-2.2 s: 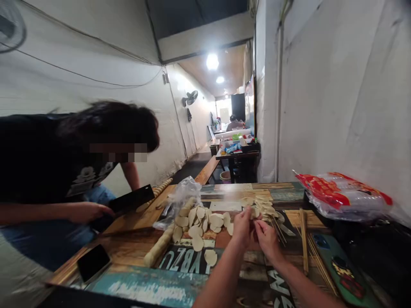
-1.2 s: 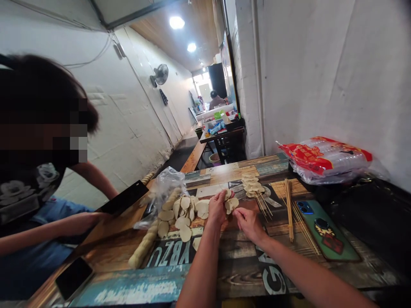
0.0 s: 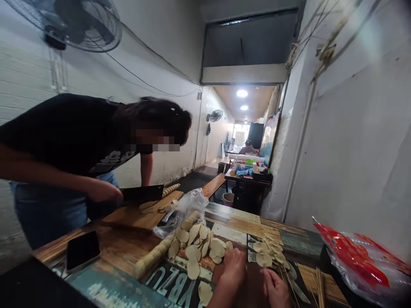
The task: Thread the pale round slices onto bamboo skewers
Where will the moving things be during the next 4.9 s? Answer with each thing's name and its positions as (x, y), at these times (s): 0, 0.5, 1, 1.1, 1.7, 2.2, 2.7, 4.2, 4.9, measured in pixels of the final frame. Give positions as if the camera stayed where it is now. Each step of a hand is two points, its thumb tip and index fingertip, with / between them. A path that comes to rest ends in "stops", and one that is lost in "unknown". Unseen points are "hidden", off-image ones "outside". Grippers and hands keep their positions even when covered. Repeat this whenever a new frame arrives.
bamboo skewer loaded with pale slices: (262, 259) (262, 259) (262, 259) (263, 260) (264, 257) (267, 255) (246, 266) stops
pale round slice: hidden hidden hidden (246, 269) (246, 263) (246, 247) (232, 233) (234, 231) (233, 229)
left hand: (245, 266)/(248, 264) (240, 264)/(242, 255) unknown

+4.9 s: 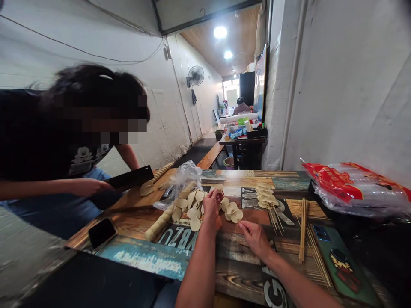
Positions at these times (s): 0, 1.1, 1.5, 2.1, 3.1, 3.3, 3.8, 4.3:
pale round slice: (219, 188) (219, 190) (219, 193) (221, 193) (224, 192) stops

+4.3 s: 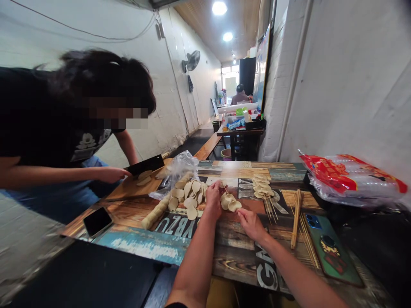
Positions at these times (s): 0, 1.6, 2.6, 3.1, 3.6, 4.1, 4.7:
bamboo skewer loaded with pale slices: (230, 202) (233, 201) (247, 192) (242, 193) (228, 204) stops
pale round slice: hidden hidden (222, 192) (221, 191) (211, 182) stops
left hand: (221, 180)/(222, 182) (225, 180)/(226, 180) (226, 204)/(228, 199) (224, 195)/(223, 195) (212, 181)/(211, 183) (215, 182)/(213, 183) (217, 182)/(215, 184)
right hand: (239, 213)/(236, 220) (240, 211)/(235, 215) (248, 201)/(243, 205) (246, 204)/(240, 207) (237, 216)/(233, 223) stops

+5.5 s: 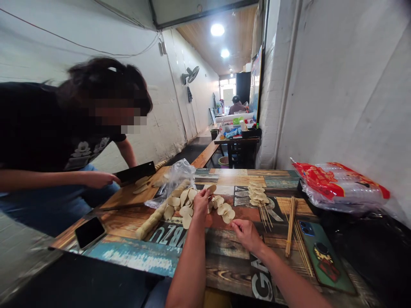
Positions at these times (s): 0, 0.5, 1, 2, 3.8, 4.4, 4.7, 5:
bamboo skewer loaded with pale slices: (225, 210) (225, 209) (225, 210) (225, 208) (226, 208) (229, 203) (258, 196) (259, 197)
pale round slice: (211, 189) (214, 189) (209, 189) (208, 191) (219, 196) hidden hidden hidden
left hand: (213, 188)/(212, 189) (217, 189)/(216, 189) (212, 188)/(211, 191) (214, 188)/(213, 191) (219, 191)/(218, 194) (219, 187)/(220, 192) (231, 206)/(229, 207) (230, 209)/(229, 207)
right hand: (232, 224)/(230, 232) (233, 221)/(230, 229) (232, 222)/(229, 231) (233, 221)/(228, 225) (235, 220)/(232, 227) (238, 215)/(234, 220) (266, 202)/(264, 207) (278, 203)/(279, 210)

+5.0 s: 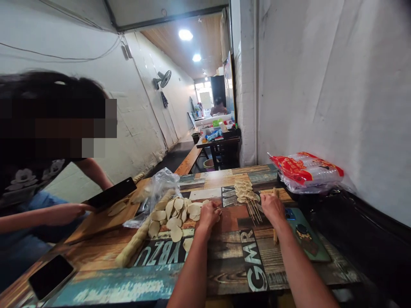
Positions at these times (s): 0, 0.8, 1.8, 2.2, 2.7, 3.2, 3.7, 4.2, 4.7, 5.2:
pale round slice: (218, 210) (220, 205) (286, 250) (244, 209) (233, 208) (232, 208) (230, 206) (231, 207) (229, 205) (230, 203)
smartphone in green case: (305, 234) (305, 234) (305, 234) (296, 226) (303, 224) (311, 229) (311, 229) (310, 230) (291, 227) (297, 230)
bunch of bare bamboo skewers: (275, 216) (275, 212) (283, 221) (280, 220) stops
left hand: (219, 211)/(218, 209) (222, 201)/(219, 204) (286, 253)/(286, 252) (242, 205)/(240, 208) (232, 203)/(231, 205) (232, 203)/(230, 205) (229, 202)/(229, 205) (229, 202)/(229, 204) stops
right hand: (262, 196)/(264, 202) (278, 214)/(279, 218) (280, 204)/(286, 209) (291, 231)/(307, 232) (294, 225)/(303, 229) (306, 217)/(313, 226) (309, 217)/(314, 228) (309, 218)/(314, 229) (290, 232)/(298, 226) (274, 204)/(277, 204)

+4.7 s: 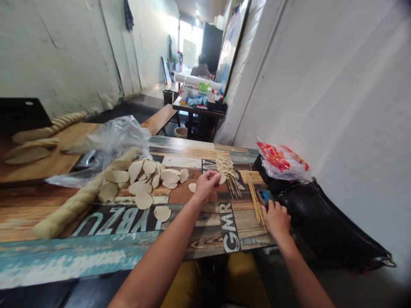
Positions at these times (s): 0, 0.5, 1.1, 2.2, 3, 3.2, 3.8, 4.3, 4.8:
pale round slice: (222, 178) (222, 176) (213, 170) (201, 186) stops
pale round slice: hidden hidden hidden (182, 160) (190, 161) (191, 160) hidden hidden (182, 161)
smartphone in green case: (268, 204) (273, 207) (280, 210) stops
single bamboo skewer: hidden hidden (222, 173) (199, 183) (200, 180) (200, 181) (197, 182) stops
left hand: (223, 174)/(219, 176) (224, 174)/(218, 174) (212, 166)/(210, 168) (185, 156)/(181, 160) (192, 158)/(189, 159) (193, 158)/(191, 159) unknown
right hand: (264, 207)/(269, 203) (254, 183)/(255, 183) (229, 173)/(223, 171) (207, 195)/(197, 191) (208, 194)/(198, 192) (208, 194)/(197, 192) (207, 194)/(198, 189) (208, 193)/(199, 191) (209, 193)/(200, 195)

